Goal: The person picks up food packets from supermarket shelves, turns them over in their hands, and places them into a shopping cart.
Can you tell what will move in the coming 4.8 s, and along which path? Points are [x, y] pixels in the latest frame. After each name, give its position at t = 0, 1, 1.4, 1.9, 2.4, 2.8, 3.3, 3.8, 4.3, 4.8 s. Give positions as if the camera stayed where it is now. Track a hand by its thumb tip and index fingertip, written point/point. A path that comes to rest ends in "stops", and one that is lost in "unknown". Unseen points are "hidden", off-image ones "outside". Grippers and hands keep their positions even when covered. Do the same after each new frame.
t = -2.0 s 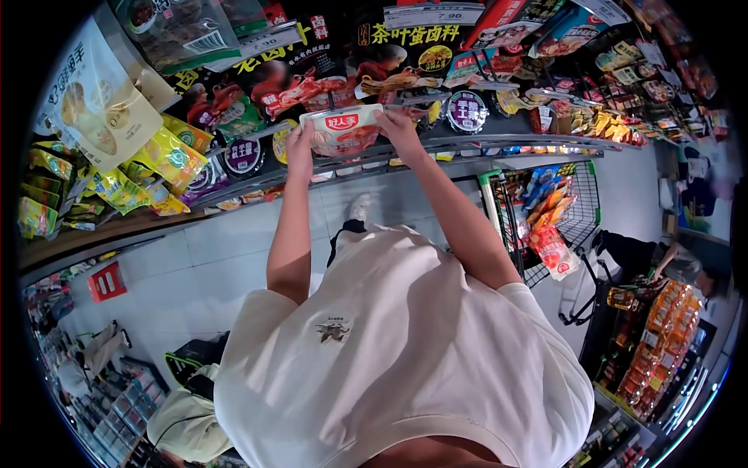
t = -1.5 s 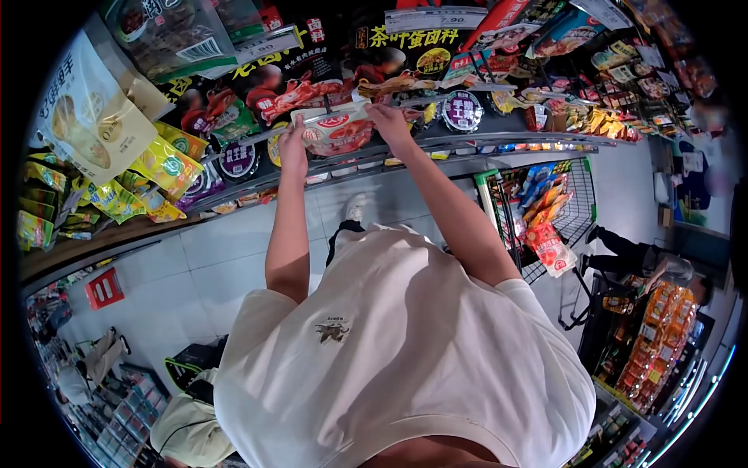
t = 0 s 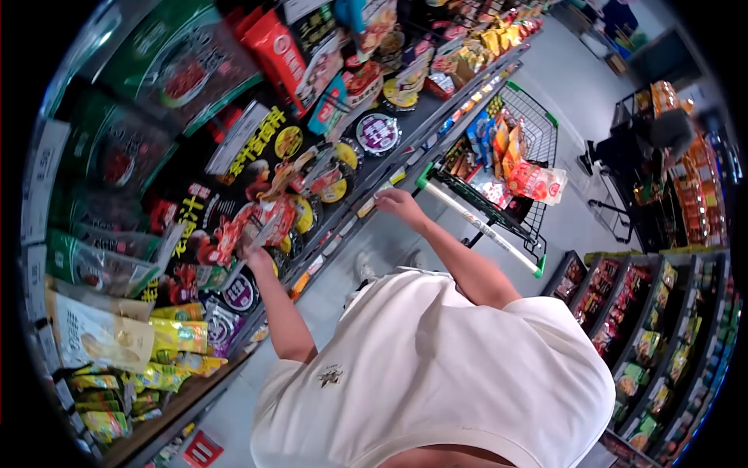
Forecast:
black and green shopping cart: [498, 167] [510, 168] [509, 167] [514, 170] [506, 168] [503, 172] [503, 175] [500, 173] [495, 174] [494, 172]
left hand: [243, 240]/[240, 232] [261, 247]/[260, 246] [367, 219]/[361, 214] [456, 171]/[454, 166] [451, 179]/[450, 176] stops
right hand: [383, 199]/[376, 197] [496, 227]/[496, 224] [512, 235]/[512, 233] [517, 238]/[515, 237] [515, 239]/[517, 234] [515, 243]/[516, 238] [524, 237]/[524, 233] [546, 199]/[543, 202] [546, 193]/[547, 199] [548, 175]/[547, 173]

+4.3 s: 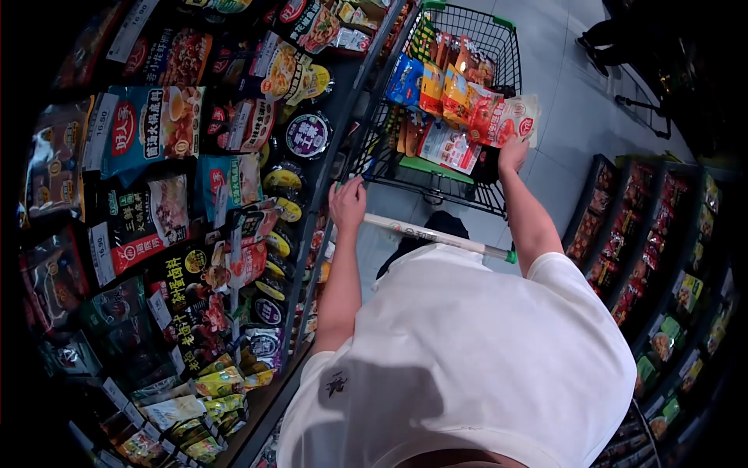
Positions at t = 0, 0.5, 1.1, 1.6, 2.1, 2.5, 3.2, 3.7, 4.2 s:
red and white tomato soup base packet: [506, 121] [486, 115] [354, 174] [283, 298] [291, 305] [291, 300] [262, 290] [257, 285] [253, 282]
left hand: [360, 186]/[360, 179] [359, 188]/[359, 182] [330, 209]/[311, 192] [267, 308]/[269, 292] [277, 318]/[282, 306] [273, 313]/[277, 304] [245, 304]/[250, 294] [239, 300]/[241, 292] [233, 297]/[237, 289]
right hand: [514, 135]/[520, 139] [500, 120]/[501, 115] [365, 164]/[362, 158] [272, 295]/[274, 289] [271, 296]/[276, 293] [276, 288]/[278, 281] [289, 281]/[286, 271] [291, 283]/[288, 275] [297, 277]/[294, 270]

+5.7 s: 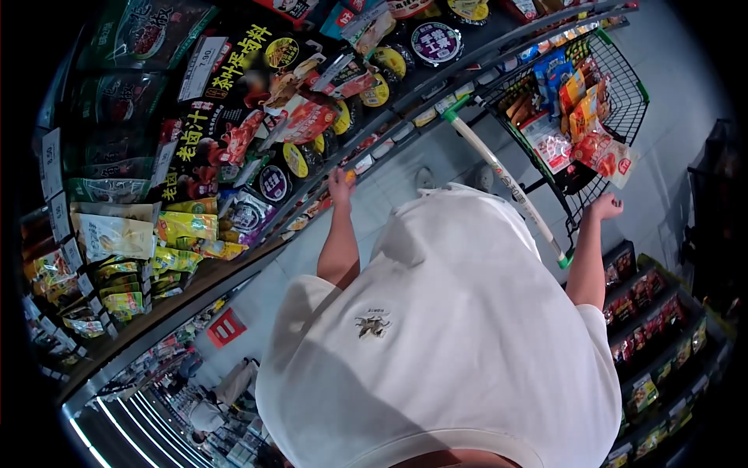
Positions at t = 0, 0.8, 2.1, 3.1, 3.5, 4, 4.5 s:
red and white tomato soup base packet: [604, 156] [605, 152] [513, 85] [374, 149] [317, 144] [299, 137] [299, 139]
left hand: [341, 169]/[336, 168] [384, 205]/[383, 203] [380, 155]/[382, 152] [345, 153]/[355, 148] [291, 150]/[300, 145] [272, 149]/[279, 142] [271, 146]/[278, 143]
right hand: [611, 192]/[619, 198] [613, 166]/[616, 173] [551, 89]/[547, 92] [416, 130]/[412, 119] [417, 133]/[412, 121] [426, 134]/[421, 124] [426, 138]/[421, 126]

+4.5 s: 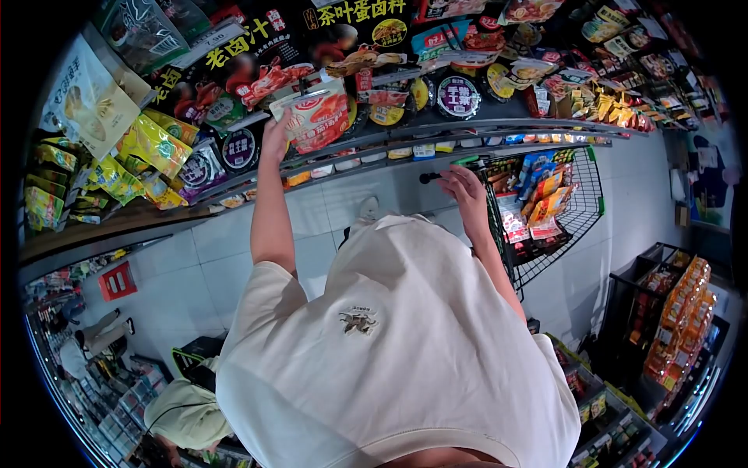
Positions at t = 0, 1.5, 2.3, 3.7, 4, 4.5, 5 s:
red and white tomato soup base packet: [314, 117] [325, 106] stops
black and green shopping cart: [539, 211] [533, 213] [538, 218] [526, 212] [514, 218] [497, 227] [477, 236]
left hand: [287, 109]/[293, 109] [310, 155]/[309, 154] [491, 172]/[492, 165] [461, 171]/[475, 164] [445, 174]/[460, 168] [415, 184]/[428, 176] [386, 194]/[397, 185]
right hand: [454, 178]/[450, 166] [488, 214]/[490, 210] [504, 267]/[513, 262] [498, 276]/[509, 273] [487, 284]/[497, 282] [457, 295]/[467, 293] [426, 312]/[444, 307]

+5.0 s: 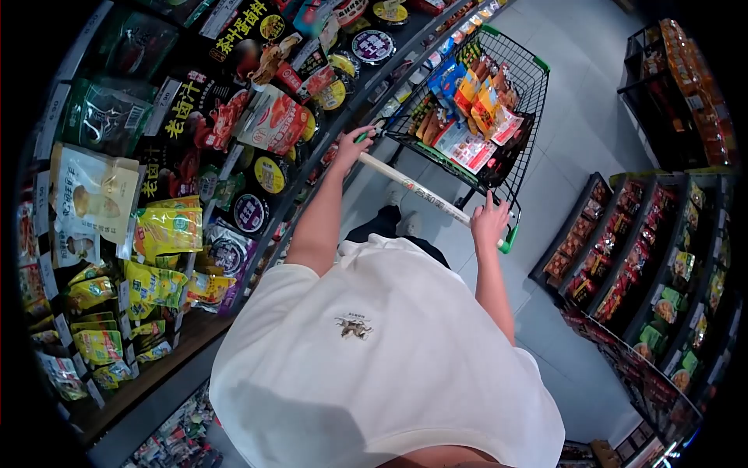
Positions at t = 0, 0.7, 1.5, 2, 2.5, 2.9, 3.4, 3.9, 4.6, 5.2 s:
orange seasoning packet with blue top: [486, 108] [486, 108] [486, 108] [486, 108] [486, 108] [486, 108] [486, 108] [486, 108] [439, 156] [361, 165]
black and green shopping cart: [471, 123] [452, 158] [424, 184] [409, 200] [396, 208] [386, 208] [384, 205] [407, 203] [414, 208] [402, 200]
left hand: [369, 139]/[373, 128] [354, 176]/[357, 159] [325, 204]/[330, 186] [307, 220]/[312, 205] [299, 231]/[304, 217] [293, 236]/[298, 222] [288, 235]/[294, 221] [354, 194]/[359, 184] [416, 169]/[413, 175] [306, 198]/[317, 194]
right hand: [482, 207]/[493, 192] [467, 239]/[479, 225] [437, 270]/[447, 261] [417, 284]/[428, 278] [408, 293]/[417, 285] [403, 292]/[412, 283] [396, 290]/[405, 282] stops

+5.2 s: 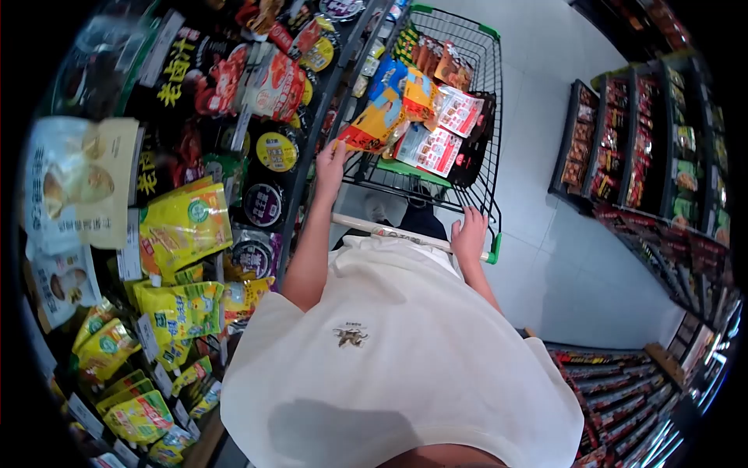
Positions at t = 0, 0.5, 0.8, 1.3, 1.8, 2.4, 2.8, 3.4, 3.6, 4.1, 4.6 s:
orange seasoning packet with blue top: [375, 119] [344, 170] [335, 165] [346, 166] [343, 187] [294, 263] [237, 377] [244, 373] [238, 371] [236, 349] [226, 359]
black and green shopping cart: [435, 126] [422, 132] [419, 127] [424, 126] [417, 134] [407, 150] [392, 165] [379, 175] stops
left hand: [342, 141]/[351, 138] [336, 168]/[337, 160] [335, 167]/[336, 158] [337, 170]/[339, 162] [332, 185]/[333, 177] [287, 240]/[293, 229] [240, 339]/[244, 329] [240, 361]/[240, 354] [230, 358]/[230, 352] [229, 346]/[224, 342] [214, 347]/[210, 343]
right hand: [460, 221]/[466, 208] [454, 224]/[460, 210] [453, 224]/[459, 207] [452, 225]/[458, 206] [454, 227]/[459, 211] [456, 234]/[455, 215] [418, 223]/[399, 210] [361, 224]/[365, 213] [362, 222]/[370, 211] stops

